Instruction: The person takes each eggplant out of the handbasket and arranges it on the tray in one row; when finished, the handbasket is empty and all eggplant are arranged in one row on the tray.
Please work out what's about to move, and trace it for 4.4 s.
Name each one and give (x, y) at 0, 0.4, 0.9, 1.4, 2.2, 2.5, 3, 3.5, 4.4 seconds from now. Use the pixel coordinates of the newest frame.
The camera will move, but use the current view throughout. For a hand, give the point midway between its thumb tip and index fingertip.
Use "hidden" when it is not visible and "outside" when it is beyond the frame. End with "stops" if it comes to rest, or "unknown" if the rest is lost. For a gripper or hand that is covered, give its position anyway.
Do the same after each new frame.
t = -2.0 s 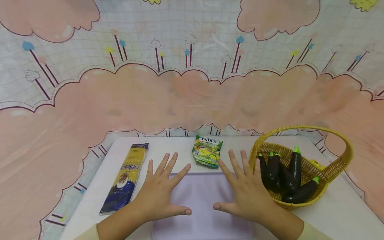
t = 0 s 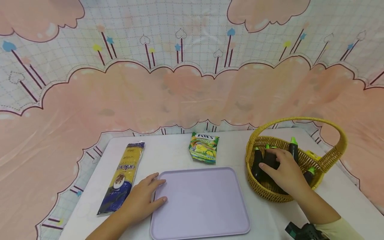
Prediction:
dark purple eggplant with green stem: (269, 159) (268, 161) (268, 160) (267, 164) (266, 175) (258, 186) (221, 188) (193, 185) (173, 195)
right hand: (258, 157) (258, 161) (258, 163) (257, 166) (264, 184) (255, 194) (219, 195) (188, 194) (168, 205)

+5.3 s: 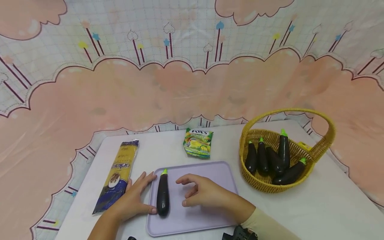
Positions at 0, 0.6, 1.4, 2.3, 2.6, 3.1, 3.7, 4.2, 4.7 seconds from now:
dark purple eggplant with green stem: (274, 161) (274, 161) (274, 161) (272, 156) (274, 155) (275, 155) (268, 166) (254, 180) (221, 186)
right hand: (176, 193) (230, 171) (268, 150) (271, 155) (272, 153) (273, 154) (267, 167) (253, 181) (219, 187)

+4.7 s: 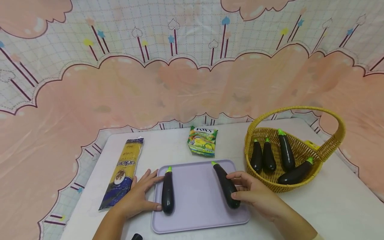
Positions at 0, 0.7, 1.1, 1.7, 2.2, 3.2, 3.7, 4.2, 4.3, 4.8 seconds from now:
dark purple eggplant with green stem: (226, 185) (192, 189) (186, 190) (180, 190) stops
right hand: (224, 185) (187, 191) (180, 192) (176, 192) (188, 187) (254, 162) (275, 144) (280, 143) (279, 145) (277, 149)

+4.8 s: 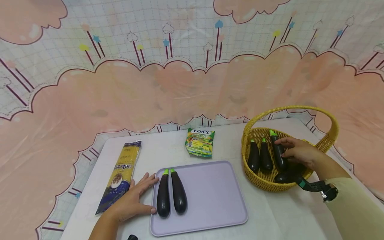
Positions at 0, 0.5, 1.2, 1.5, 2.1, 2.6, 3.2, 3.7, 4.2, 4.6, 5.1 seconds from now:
dark purple eggplant with green stem: (278, 152) (281, 151) (279, 153) (277, 159) (268, 175) (246, 184) (212, 185) (195, 190) (191, 191) stops
right hand: (274, 148) (275, 147) (274, 149) (273, 153) (265, 171) (241, 180) (206, 182) (189, 188) (183, 186) (185, 186) (211, 182)

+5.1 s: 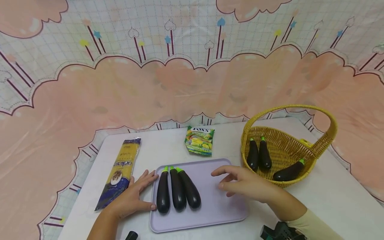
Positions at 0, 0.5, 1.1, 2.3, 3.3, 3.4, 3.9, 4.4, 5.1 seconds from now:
dark purple eggplant with green stem: (290, 172) (290, 172) (289, 173) (281, 163) (278, 161) (277, 161) (279, 160) (284, 156) (289, 158)
right hand: (211, 179) (266, 149) (270, 152) (269, 151) (271, 155) (271, 155) (272, 154) (276, 151) (280, 152)

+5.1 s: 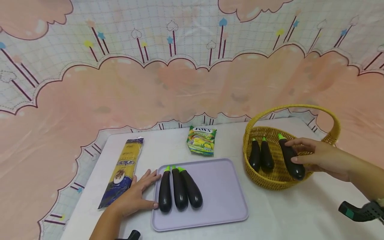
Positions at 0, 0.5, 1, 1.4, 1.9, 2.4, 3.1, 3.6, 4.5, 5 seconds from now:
dark purple eggplant with green stem: (291, 158) (276, 176) (240, 185) (220, 186) (207, 184) (204, 185) stops
right hand: (282, 152) (269, 169) (233, 180) (212, 183) (197, 181) (193, 179) (208, 170) (225, 163) (259, 149) (266, 144)

